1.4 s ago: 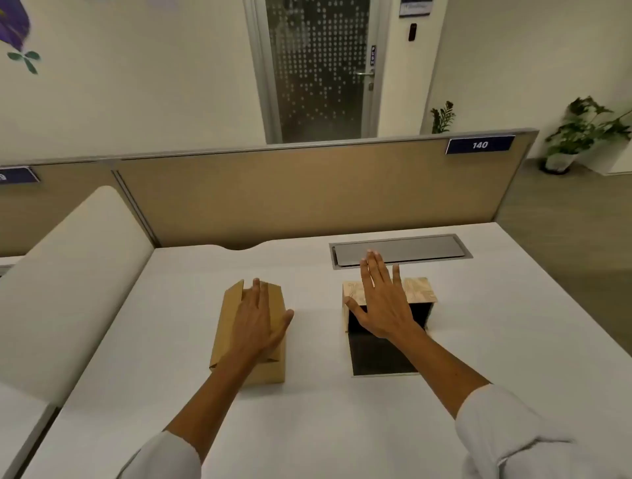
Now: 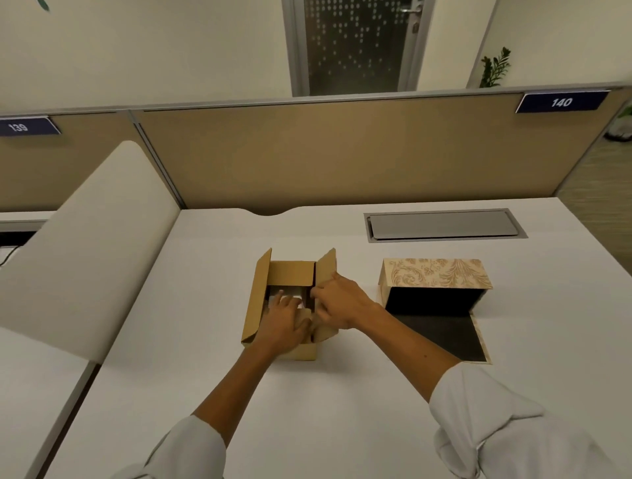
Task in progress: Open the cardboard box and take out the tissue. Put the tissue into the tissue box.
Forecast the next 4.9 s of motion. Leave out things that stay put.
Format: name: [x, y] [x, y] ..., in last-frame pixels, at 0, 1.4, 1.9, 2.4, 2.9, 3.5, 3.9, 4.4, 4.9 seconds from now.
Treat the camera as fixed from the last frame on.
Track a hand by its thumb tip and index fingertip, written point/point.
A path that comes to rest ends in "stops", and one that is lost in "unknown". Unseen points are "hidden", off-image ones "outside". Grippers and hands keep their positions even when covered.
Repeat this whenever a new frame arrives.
stack of white tissues: [294, 296] [294, 296] [284, 305] [285, 304] [277, 290] [293, 264] [331, 322] [380, 339] [416, 340]
left hand: [309, 317]/[300, 302] [276, 353]/[255, 348] [275, 355]/[254, 345] [270, 349]/[253, 347] [275, 354]/[257, 341] [236, 268]/[256, 277] [275, 263]/[292, 281] [343, 319]/[338, 317] [384, 319]/[372, 325]
right hand: [320, 304]/[322, 303] [292, 266]/[299, 242] [276, 293]/[299, 294] [275, 300]/[293, 302] [260, 283]/[283, 282] [282, 252]/[284, 252] [320, 317]/[316, 322] [424, 348]/[402, 334] [450, 320]/[442, 316]

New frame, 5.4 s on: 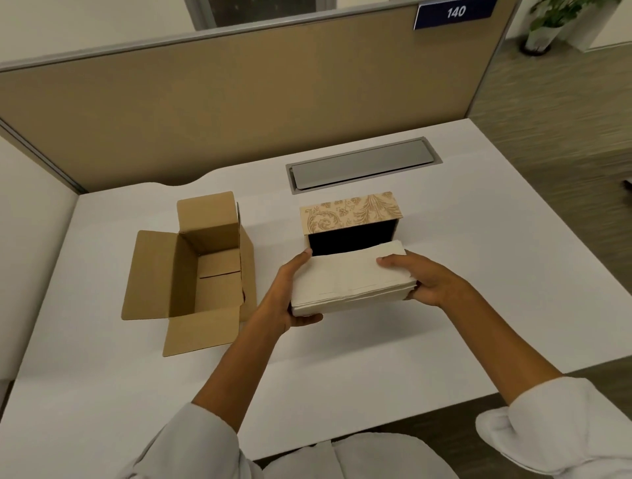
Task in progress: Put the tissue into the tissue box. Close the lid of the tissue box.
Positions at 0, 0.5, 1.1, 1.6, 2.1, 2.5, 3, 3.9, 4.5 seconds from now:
stack of white tissues: [352, 278] [366, 266] [369, 256] [363, 251] [365, 253] [365, 254] [368, 251] [372, 246] [367, 243]
left hand: [315, 255]/[314, 273] [314, 244]/[329, 270] [308, 237]/[333, 264] [312, 234]/[328, 253] [319, 245]/[316, 262] [331, 259]/[317, 269] [352, 278]/[315, 241] [357, 286]/[341, 239] [337, 277]/[303, 227]
right hand: [376, 264]/[376, 254] [396, 234]/[388, 249] [386, 230]/[380, 240] [377, 242]/[378, 240] [377, 246]/[383, 242] [379, 246]/[386, 242] [379, 238]/[396, 236] [355, 182]/[365, 171] [339, 220]/[346, 207]

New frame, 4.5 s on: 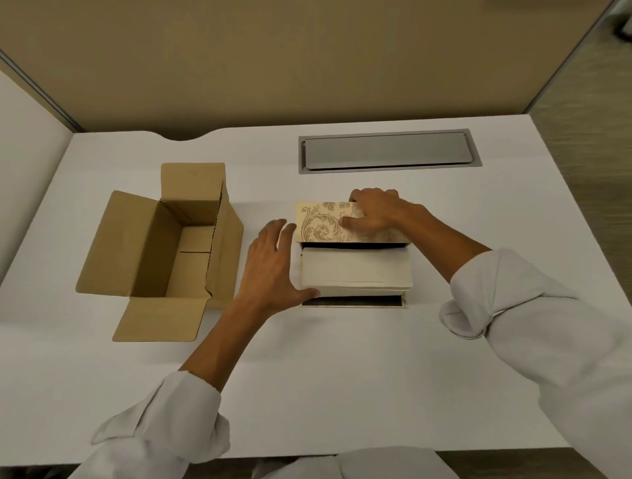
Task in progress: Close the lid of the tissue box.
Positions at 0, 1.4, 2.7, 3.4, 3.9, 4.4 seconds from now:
beige floral tissue box with hinged lid: [354, 233] [355, 240] [355, 258] [355, 268] [355, 275] [354, 276]
left hand: [320, 291]/[292, 225] [393, 293]/[384, 265] [370, 327]/[365, 291] [362, 325]/[348, 279] [359, 332]/[346, 294] [356, 332]/[340, 297]
right hand: [339, 220]/[352, 204] [341, 225]/[346, 218] [334, 259]/[342, 257] [308, 232]/[343, 262] [325, 259]/[347, 270] [378, 287]/[389, 258]

